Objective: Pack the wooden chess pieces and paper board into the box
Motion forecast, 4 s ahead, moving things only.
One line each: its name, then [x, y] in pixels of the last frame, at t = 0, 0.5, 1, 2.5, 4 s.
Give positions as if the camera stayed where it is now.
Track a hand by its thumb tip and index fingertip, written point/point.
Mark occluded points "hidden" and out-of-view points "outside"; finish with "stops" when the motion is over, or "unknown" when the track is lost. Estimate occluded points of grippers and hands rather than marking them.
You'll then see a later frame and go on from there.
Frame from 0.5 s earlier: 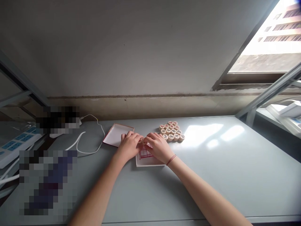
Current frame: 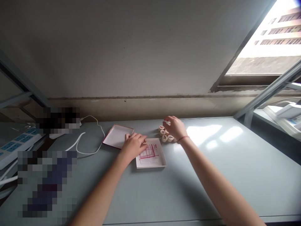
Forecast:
round wooden chess piece: [168, 124] [168, 124] [154, 135] [150, 142] [150, 142]
left hand: [146, 145]/[146, 139] [147, 146]/[147, 140] [151, 142]/[154, 134] [147, 145]/[148, 141] [156, 146]/[156, 146]
right hand: [164, 123]/[163, 122] [168, 125]/[168, 123] [151, 138]/[152, 135] [160, 133]/[160, 133] [163, 136]/[163, 132]

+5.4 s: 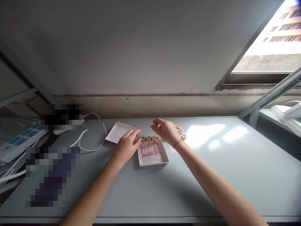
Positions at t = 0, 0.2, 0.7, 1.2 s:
round wooden chess piece: [159, 126] [148, 136] [141, 139] [141, 141]
left hand: [140, 139]/[142, 133] [148, 141]/[149, 131] [142, 150]/[143, 152] [134, 146]/[137, 148]
right hand: [154, 127]/[153, 126] [146, 138]/[147, 136] [152, 142]/[149, 139] [147, 151]/[144, 150]

